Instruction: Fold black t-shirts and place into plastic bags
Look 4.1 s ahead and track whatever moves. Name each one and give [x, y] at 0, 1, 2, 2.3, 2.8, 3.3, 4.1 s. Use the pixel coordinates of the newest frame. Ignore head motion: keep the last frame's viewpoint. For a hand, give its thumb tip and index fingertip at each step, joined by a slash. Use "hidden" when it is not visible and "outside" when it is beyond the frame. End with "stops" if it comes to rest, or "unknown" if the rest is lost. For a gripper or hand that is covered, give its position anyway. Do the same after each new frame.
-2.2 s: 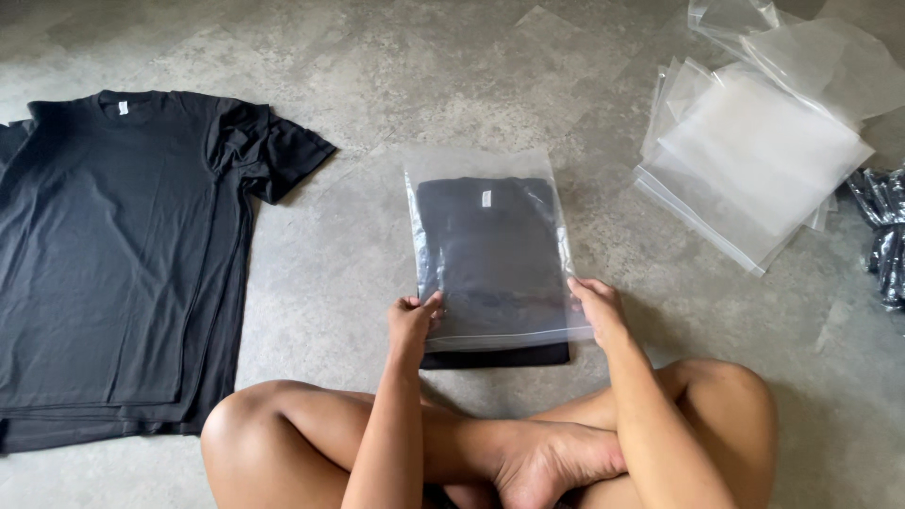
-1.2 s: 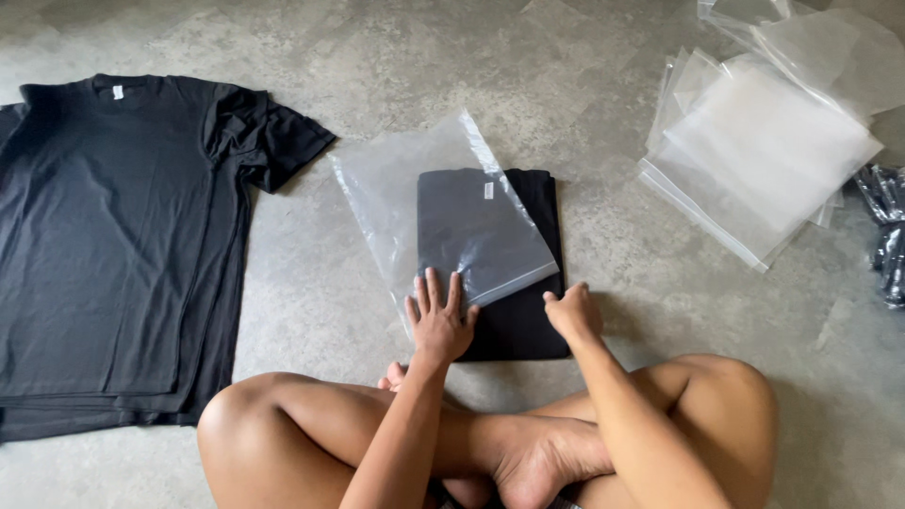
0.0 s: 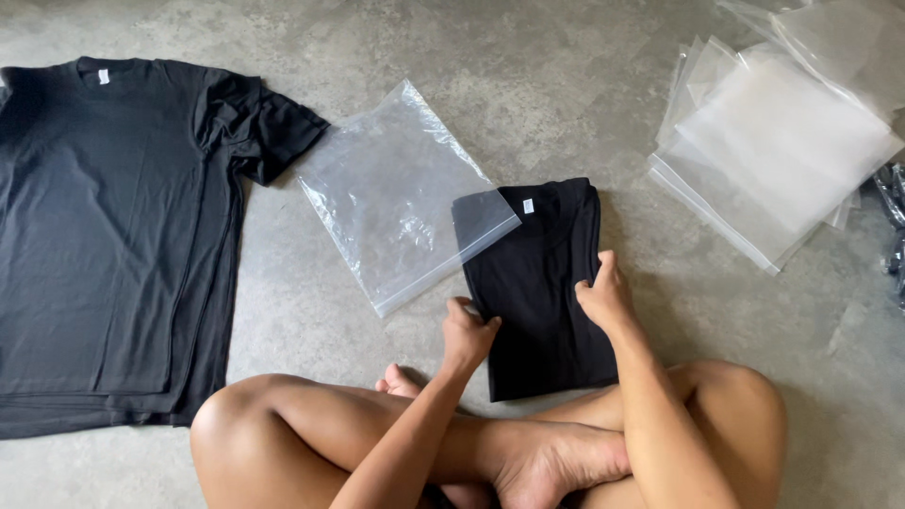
clear plastic zip bag: [406, 195] [398, 197] [403, 186] [407, 180] [462, 211] [526, 206] [550, 258]
folded black t-shirt: [536, 287] [530, 302] [534, 280] [498, 315] [508, 309] [506, 304] [542, 272]
left hand: [494, 318]/[466, 304] [459, 291]/[461, 271] [430, 246]/[434, 240] [410, 237]/[414, 228] [531, 309]/[534, 304] [488, 250]/[462, 235] [475, 317]/[451, 308]
right hand: [585, 283]/[599, 259] [524, 274]/[539, 268] [545, 267]/[558, 239] [495, 305]/[474, 274] [512, 287]/[503, 282] [509, 288]/[514, 260] [548, 226]/[581, 206]

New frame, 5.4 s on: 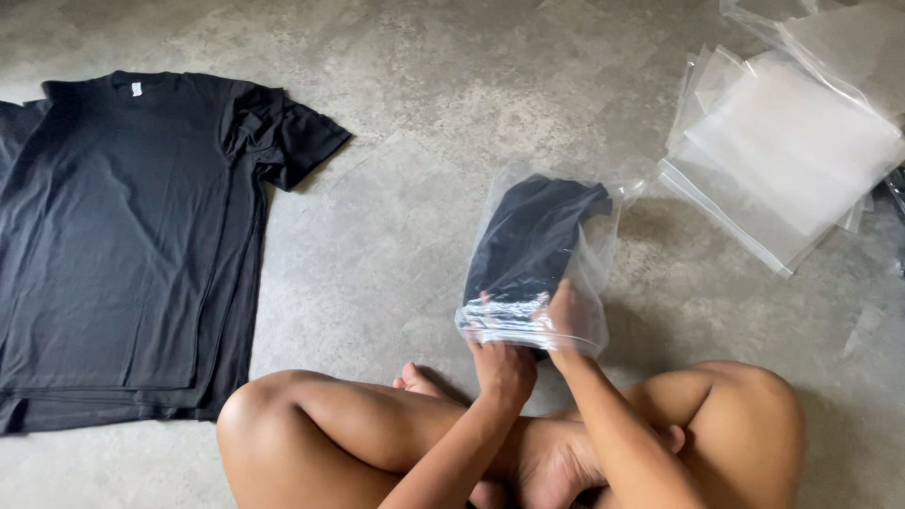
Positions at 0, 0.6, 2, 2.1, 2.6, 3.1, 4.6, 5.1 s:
clear plastic zip bag: [540, 257] [547, 250] [530, 254] [526, 250] [531, 243] [539, 226] [547, 226] [548, 222]
folded black t-shirt: [529, 260] [541, 247] [527, 248] [523, 247] [526, 241] [527, 239] [534, 236] [537, 229]
left hand: [533, 345]/[506, 308] [549, 326]/[512, 287] [542, 303]/[529, 262] [542, 305]/[527, 261] [547, 276]/[531, 239] [535, 203]/[529, 197] [615, 211]/[587, 168] [560, 239]/[560, 209]
right hand: [544, 298]/[559, 289] [566, 307]/[601, 293] [539, 348]/[541, 307] [542, 348]/[543, 313] [523, 320]/[512, 297] [520, 272]/[511, 268] [504, 290]/[498, 283] [527, 279]/[521, 277]

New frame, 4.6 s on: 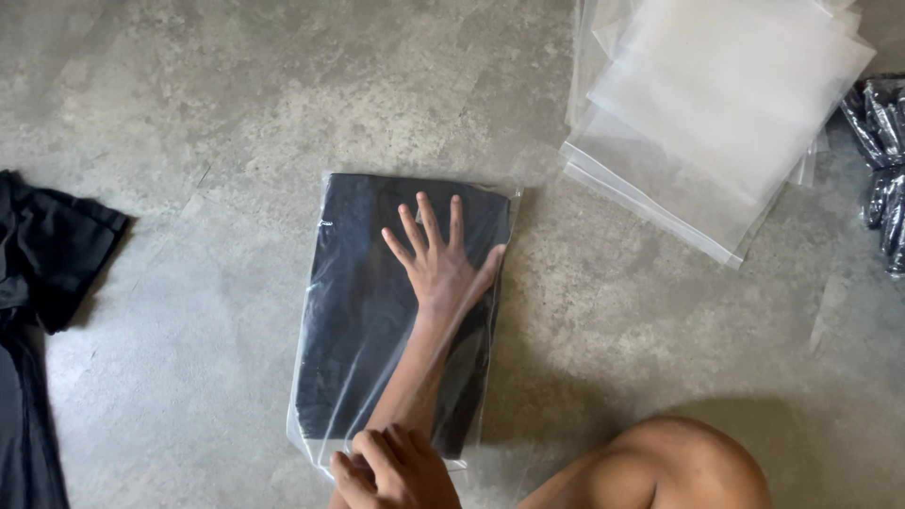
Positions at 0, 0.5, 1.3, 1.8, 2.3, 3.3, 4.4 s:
clear plastic zip bag: [404, 318] [403, 316] [389, 316] [386, 315] [398, 309] [388, 336] [394, 316]
folded black t-shirt: [404, 311] [406, 302] [391, 303] [384, 309] [397, 304] [384, 330] [390, 310]
left hand: [504, 246]/[454, 195] [439, 306]/[429, 265] [374, 404]/[352, 371] [361, 404]/[345, 367] [379, 413]/[356, 364] [384, 461]/[338, 415] [392, 459]/[350, 411]
right hand: [345, 469]/[336, 459] [368, 456]/[358, 458] [463, 422]/[503, 377] [488, 412]/[505, 378] [498, 412]/[512, 378] outside/[398, 451] [438, 468]/[451, 398]

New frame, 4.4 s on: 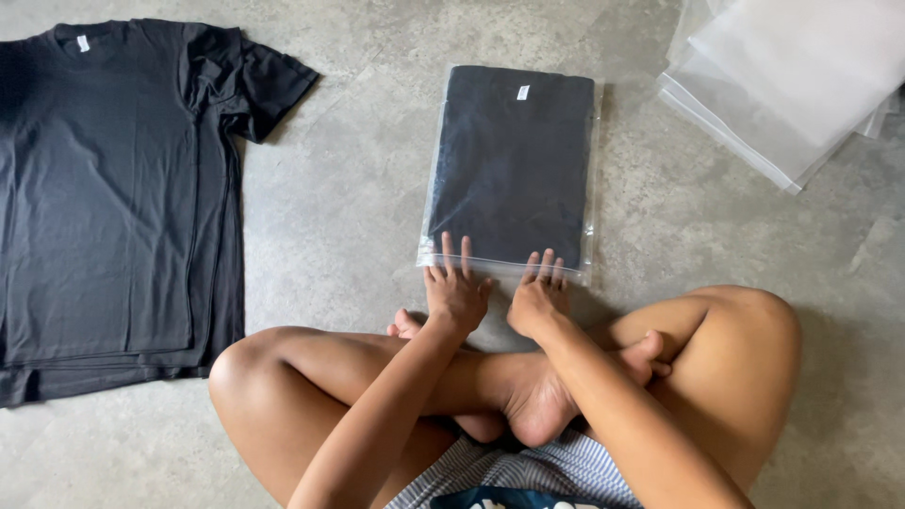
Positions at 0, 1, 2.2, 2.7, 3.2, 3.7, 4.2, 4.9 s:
left hand: [490, 282]/[464, 240] [469, 288]/[444, 275] [448, 302]/[435, 260] [451, 292]/[428, 259] [445, 289]/[427, 258] [445, 292]/[427, 265] [447, 301]/[432, 278] [450, 298]/[435, 279]
right hand: [518, 308]/[538, 258] [499, 313]/[500, 275] [465, 285]/[459, 265] [470, 285]/[461, 266] [508, 298]/[498, 273] [576, 294]/[579, 286] [584, 289]/[586, 284] [597, 307]/[601, 284]

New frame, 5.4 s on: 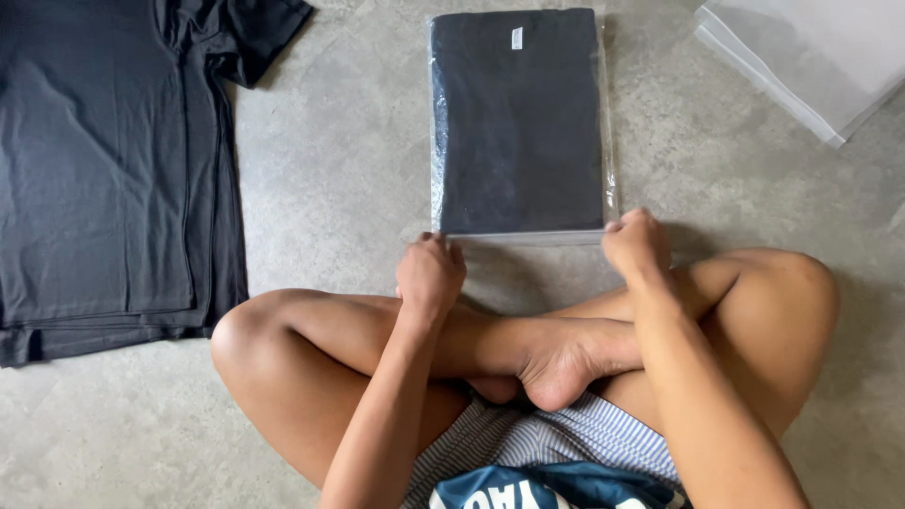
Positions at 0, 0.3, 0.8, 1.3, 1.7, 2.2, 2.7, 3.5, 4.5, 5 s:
left hand: [459, 249]/[444, 250] [441, 234]/[441, 242] [434, 238]/[428, 233] [452, 230]/[444, 230] [451, 236]/[444, 233] [461, 224]/[445, 225] [460, 232]/[436, 225] [467, 238]/[444, 232] [509, 228]/[496, 179] [513, 201]/[502, 142]
right hand: [614, 224]/[622, 227] [615, 228]/[618, 232] [607, 231]/[612, 237] [607, 219]/[608, 226] [613, 210]/[610, 214] [609, 200]/[605, 209] [592, 220]/[592, 225] [598, 216]/[600, 218] [517, 212]/[530, 169] [514, 195]/[532, 145]

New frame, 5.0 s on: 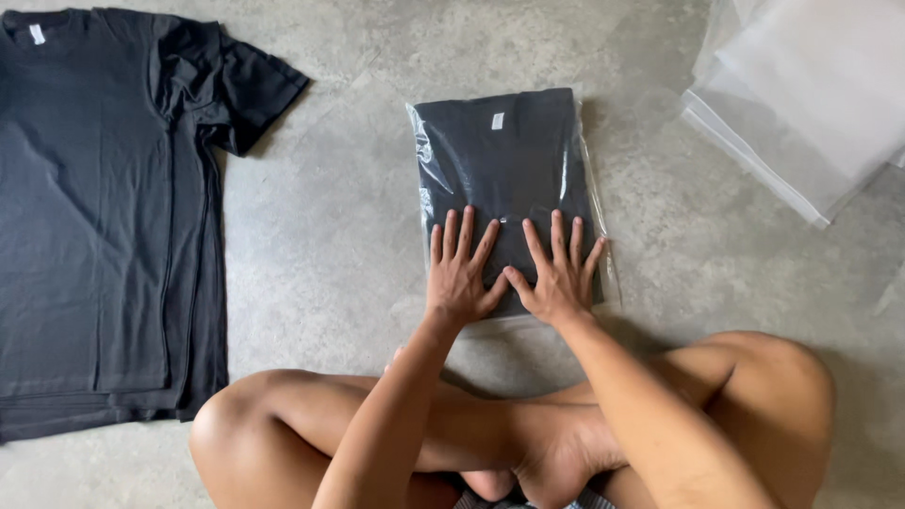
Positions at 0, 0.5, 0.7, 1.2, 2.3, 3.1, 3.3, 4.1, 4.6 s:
clear plastic zip bag: [509, 206] [504, 200] [489, 204] [511, 209] [510, 234] [510, 239] stops
folded black t-shirt: [508, 202] [502, 196] [488, 202] [509, 208] [507, 234] [505, 240] [507, 244] [504, 239] [499, 238]
left hand: [507, 278]/[496, 220] [509, 270]/[493, 215] [517, 265]/[482, 228] [434, 244]/[416, 201] [445, 244]/[421, 206] [465, 277]/[448, 231] [495, 328]/[484, 269] [505, 341]/[496, 276] [494, 327]/[493, 269]
right hand: [508, 272]/[526, 223] [509, 264]/[525, 215] [524, 253]/[551, 209] [534, 270]/[547, 225] [557, 168]/[562, 134] [614, 266]/[620, 259] [608, 234]/[622, 230] [610, 237]/[613, 240] [608, 239]/[611, 242]

